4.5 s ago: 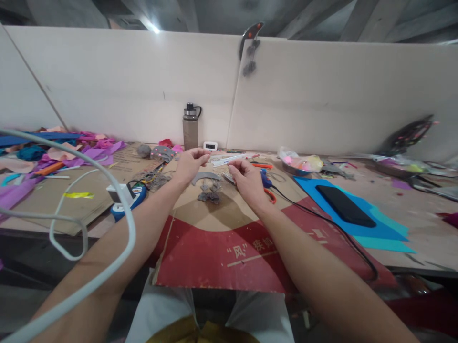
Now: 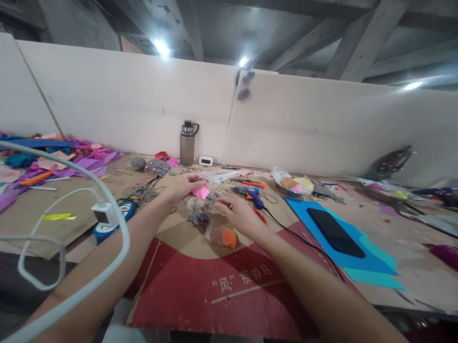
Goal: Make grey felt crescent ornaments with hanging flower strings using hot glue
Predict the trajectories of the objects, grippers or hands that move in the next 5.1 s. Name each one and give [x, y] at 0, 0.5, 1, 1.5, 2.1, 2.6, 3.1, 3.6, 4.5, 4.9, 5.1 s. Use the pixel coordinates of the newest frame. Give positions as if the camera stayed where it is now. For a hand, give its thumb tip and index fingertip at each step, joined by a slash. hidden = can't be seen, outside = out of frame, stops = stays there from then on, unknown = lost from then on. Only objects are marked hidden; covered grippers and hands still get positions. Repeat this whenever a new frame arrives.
clear bag of pink clay: [201, 192] [211, 204] [223, 185] [217, 191] [217, 196] [216, 198] [215, 196] [217, 196] [218, 199] [218, 198] [218, 194]
left hand: [209, 183]/[207, 184] [219, 198]/[216, 193] [218, 184]/[213, 192] [222, 190]/[218, 194] [226, 192]/[217, 196] [225, 195]/[219, 200] [222, 192]/[217, 197] [223, 194]/[216, 200] [222, 199]/[218, 204] [221, 198]/[217, 199] [216, 198]/[211, 199]
right hand: [218, 202]/[219, 208] [226, 200]/[226, 205] [210, 193]/[212, 195] [214, 194]/[221, 196] [218, 196]/[219, 200] [215, 201]/[220, 202] [215, 196]/[222, 198] [220, 200]/[215, 202] [222, 200]/[221, 203] [223, 197]/[222, 200] [225, 196]/[223, 198]

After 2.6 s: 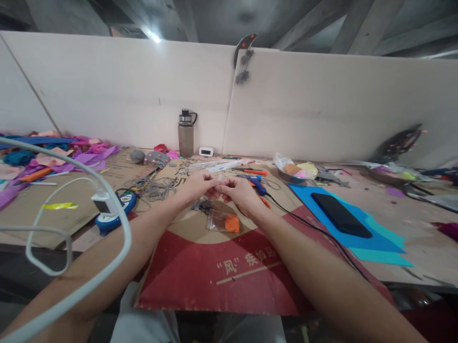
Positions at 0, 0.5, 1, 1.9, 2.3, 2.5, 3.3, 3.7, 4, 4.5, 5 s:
clear bag of pink clay: [217, 185] [219, 184] [224, 183] [223, 187] [223, 185] [222, 182] [221, 179] stops
left hand: [226, 181]/[219, 187] [222, 177]/[217, 183] [223, 180]/[216, 187] [222, 185]/[219, 191] [221, 184]/[217, 185] [216, 185]/[211, 186] [218, 171]/[216, 177] [216, 172]/[214, 171] [217, 174]/[213, 174] [218, 176]/[216, 174] [221, 181]/[218, 177]
right hand: [216, 187]/[221, 188] [215, 181]/[222, 184] [220, 186]/[216, 188] [223, 186]/[221, 190] [223, 183]/[223, 187] [226, 183]/[223, 184] [232, 176]/[223, 171] [229, 178]/[222, 176] [230, 177]/[222, 180] [227, 177]/[221, 177] [224, 181]/[221, 182]

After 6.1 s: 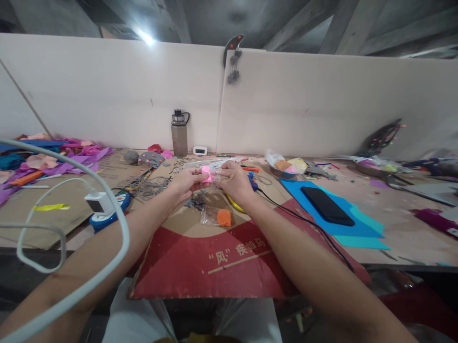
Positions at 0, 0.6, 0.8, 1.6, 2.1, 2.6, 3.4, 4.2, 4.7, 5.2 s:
clear bag of pink clay: [208, 174] [208, 174] [208, 174] [202, 194] stops
right hand: [215, 177]/[214, 179] [214, 178]/[220, 176] [216, 177]/[220, 178] [217, 173]/[217, 173] [215, 177]/[211, 170] [214, 177]/[213, 176] [217, 174]/[219, 173] [215, 170]/[212, 166] stops

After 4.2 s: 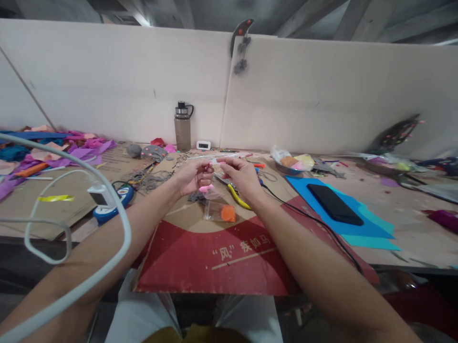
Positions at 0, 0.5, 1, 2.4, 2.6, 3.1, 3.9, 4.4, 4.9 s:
small pink clay piece: [214, 164] [214, 169] [214, 165] hidden hidden hidden hidden [185, 164] [185, 165]
left hand: [212, 164]/[210, 167] [217, 164]/[215, 169] [211, 170]/[212, 163] [181, 149]/[186, 139] [179, 150]/[182, 139] [170, 148]/[188, 141] [168, 149]/[189, 141] [169, 147]/[194, 142] [168, 147]/[195, 142]
right hand: [220, 164]/[216, 160] [217, 167]/[215, 167] [219, 165]/[216, 164] [182, 176]/[176, 165] [176, 179]/[172, 165] [177, 176]/[176, 152] [183, 173]/[175, 149] [189, 165]/[190, 146] [187, 175]/[185, 161]

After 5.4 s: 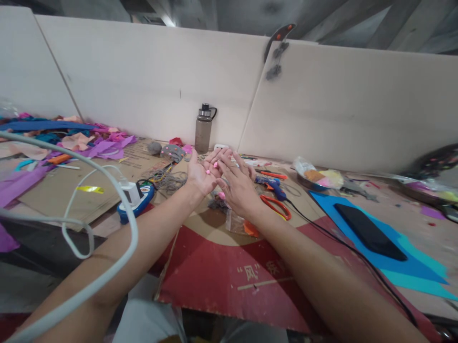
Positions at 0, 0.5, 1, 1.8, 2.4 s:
small pink clay piece: [213, 167] [210, 171] [215, 165] [231, 168] hidden
left hand: [196, 148]/[220, 145] [193, 147]/[219, 144] [200, 147]/[223, 146] [231, 171]/[240, 149] [204, 149]/[227, 146]
right hand: [216, 179]/[215, 162] [219, 181]/[211, 171] [222, 178]/[217, 167] [234, 167]/[230, 168] [210, 183]/[203, 167]

